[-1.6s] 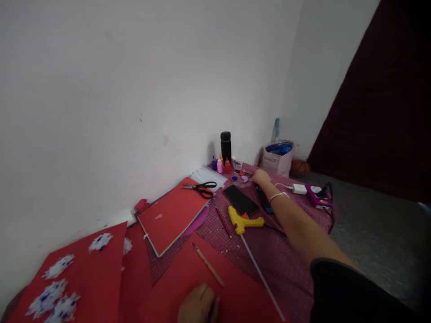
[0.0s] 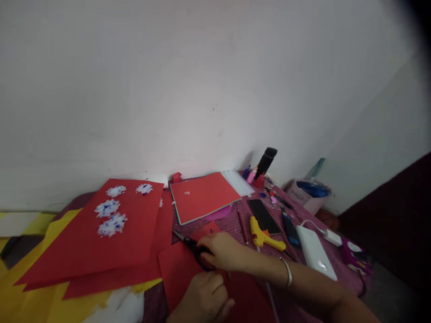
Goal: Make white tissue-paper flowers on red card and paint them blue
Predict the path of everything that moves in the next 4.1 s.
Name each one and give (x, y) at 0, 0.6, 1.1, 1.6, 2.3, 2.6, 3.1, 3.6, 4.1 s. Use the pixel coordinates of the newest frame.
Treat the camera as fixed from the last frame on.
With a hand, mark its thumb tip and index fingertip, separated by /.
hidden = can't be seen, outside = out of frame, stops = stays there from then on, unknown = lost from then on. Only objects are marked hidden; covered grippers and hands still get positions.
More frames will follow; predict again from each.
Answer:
black-handled scissors: (193, 246) (194, 251) (194, 251) (194, 251) (194, 251) (194, 251) (193, 255) (211, 215) (220, 199)
left hand: (231, 295)/(223, 301) (231, 293)/(224, 296) (233, 293)/(225, 295) (234, 292)/(225, 293) (233, 292)/(224, 294) (221, 275)/(222, 276) (198, 257)/(201, 241) (203, 258)/(209, 245) (205, 259)/(209, 261)
right hand: (204, 250)/(198, 243) (217, 214)/(207, 199) (217, 211)/(208, 199) (219, 211)/(208, 199) (218, 210)/(209, 199) (216, 241)/(210, 237) (201, 269)/(196, 245) (219, 217)/(215, 214) (229, 196)/(225, 196)

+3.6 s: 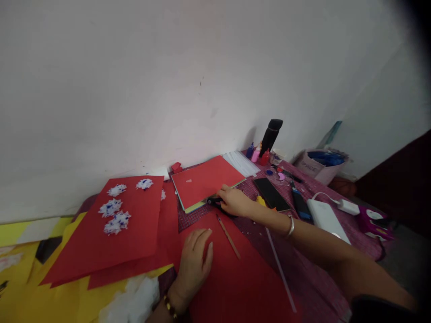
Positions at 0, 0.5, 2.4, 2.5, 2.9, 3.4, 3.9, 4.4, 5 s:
black-handled scissors: (214, 201) (222, 184) stops
wooden pencil: (228, 237) (228, 237) (240, 179) (233, 177) (230, 175) stops
left hand: (208, 244)/(212, 232) (211, 244)/(216, 244) unknown
right hand: (222, 201)/(218, 200) (230, 179)/(227, 180) (232, 177)/(234, 174) (229, 173)/(231, 172) (225, 195)/(220, 193) (213, 244)/(207, 241) (215, 242)/(208, 234) (217, 247)/(208, 238) (218, 247)/(209, 240)

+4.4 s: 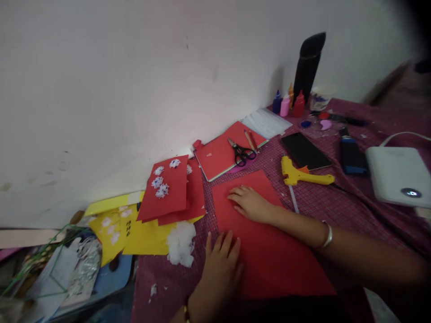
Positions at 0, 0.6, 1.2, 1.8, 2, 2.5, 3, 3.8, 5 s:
red card with a tissue flower: (192, 199) (192, 199) (192, 199) (188, 184) (187, 183) (186, 200) stops
left hand: (241, 264)/(244, 243) (174, 236)/(169, 228) (189, 221)/(190, 224) (180, 199)/(179, 196) (178, 197)/(176, 187) (168, 225)/(157, 215) (186, 232)/(187, 229) (220, 264)/(225, 246) (257, 245)/(261, 234)
right hand: (235, 206)/(227, 200) (237, 207)/(228, 201) (238, 206)/(229, 202) (238, 206)/(229, 201) (238, 206)/(229, 201) (238, 205)/(230, 202) (238, 206)/(230, 202) (238, 206)/(230, 202) (246, 188)/(239, 187)

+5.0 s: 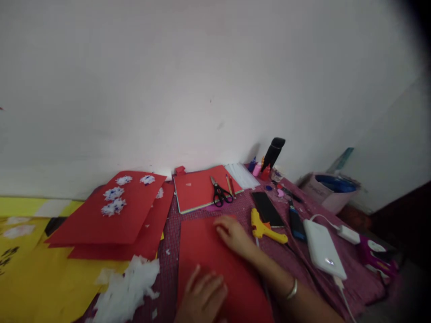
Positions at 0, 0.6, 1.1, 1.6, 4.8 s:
plain red card sheet: (217, 267) (219, 288) (216, 277) (220, 290) hidden
left hand: (221, 309)/(228, 292) (195, 262)/(196, 253) unknown
right hand: (221, 231)/(214, 228) (230, 215)/(226, 203) (229, 219)/(227, 224) (224, 221)/(223, 220) (229, 301)/(221, 305)

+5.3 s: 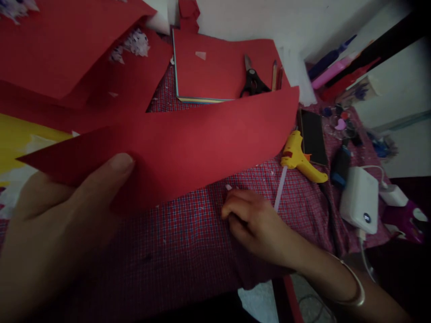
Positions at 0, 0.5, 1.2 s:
plain red card sheet: hidden (211, 183) (222, 212)
right hand: (232, 216)/(225, 222) (302, 174)/(293, 168) (302, 166)/(297, 145)

